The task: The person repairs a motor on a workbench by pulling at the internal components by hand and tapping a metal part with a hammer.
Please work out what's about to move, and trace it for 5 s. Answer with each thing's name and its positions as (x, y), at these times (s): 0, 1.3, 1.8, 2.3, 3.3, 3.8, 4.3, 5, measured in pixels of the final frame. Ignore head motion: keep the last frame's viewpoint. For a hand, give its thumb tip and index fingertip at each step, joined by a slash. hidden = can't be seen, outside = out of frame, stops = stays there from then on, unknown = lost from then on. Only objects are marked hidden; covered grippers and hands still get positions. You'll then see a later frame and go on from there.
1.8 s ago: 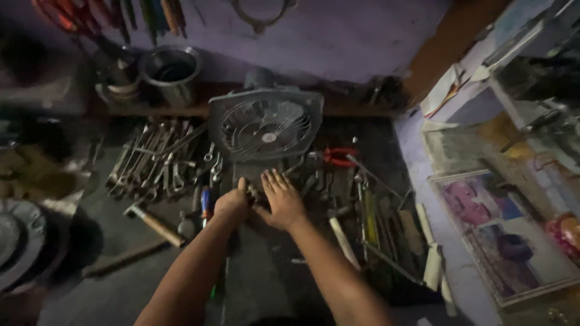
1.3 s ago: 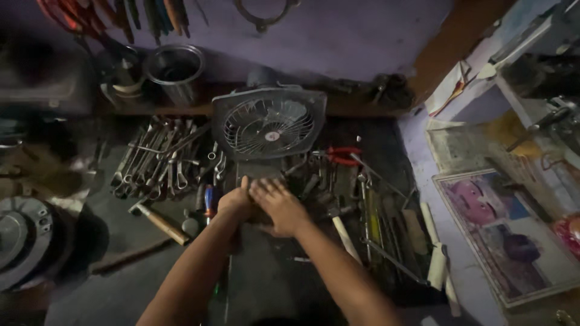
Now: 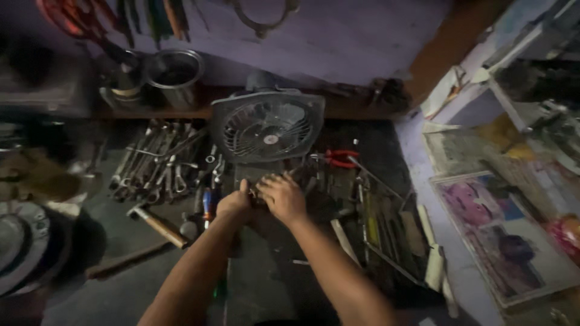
dark metal motor rotor with shaft: (257, 196) (256, 196) (260, 197) (255, 196) (277, 191) (269, 189) (262, 190) (264, 189)
left hand: (252, 207)/(243, 183) (255, 203)/(244, 179) (250, 203)/(246, 177) (255, 206)/(241, 179) (276, 209)/(263, 172) (264, 211)/(254, 176) (267, 200)/(251, 180) (264, 198)/(254, 183)
right hand: (267, 190)/(264, 184) (251, 202)/(256, 180) (260, 199)/(272, 173) (262, 200)/(259, 185) (275, 190)/(284, 181) (267, 187)/(275, 182) (265, 184)/(272, 181) (262, 186)/(268, 183)

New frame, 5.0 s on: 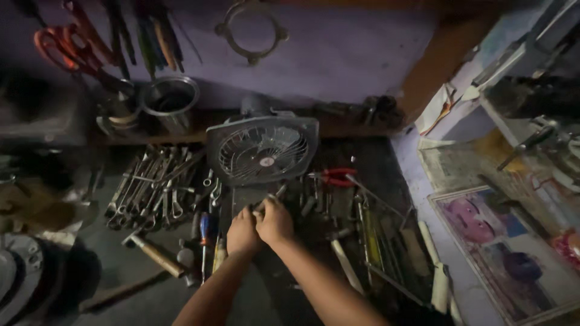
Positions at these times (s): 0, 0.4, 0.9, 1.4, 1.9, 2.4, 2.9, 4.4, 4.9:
left hand: (260, 220)/(249, 204) (262, 218)/(250, 200) (267, 223)/(256, 202) (270, 229)/(252, 206) (270, 231)/(253, 208) (264, 219)/(258, 200) (266, 225)/(256, 209) (262, 223)/(259, 197) (261, 231)/(258, 201)
right hand: (257, 208)/(263, 204) (256, 208)/(265, 201) (255, 211)/(264, 207) (261, 203)/(269, 202) (264, 201)/(271, 200) (256, 208)/(266, 203) (259, 207)/(270, 203) (262, 205)/(272, 200) (269, 202)/(279, 200)

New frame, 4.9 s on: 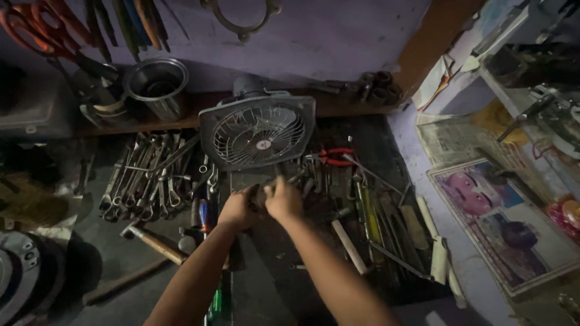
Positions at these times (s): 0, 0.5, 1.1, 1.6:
right hand: (268, 187)/(278, 184) (268, 187)/(278, 179) (258, 197)/(265, 191) (260, 196)/(269, 189)

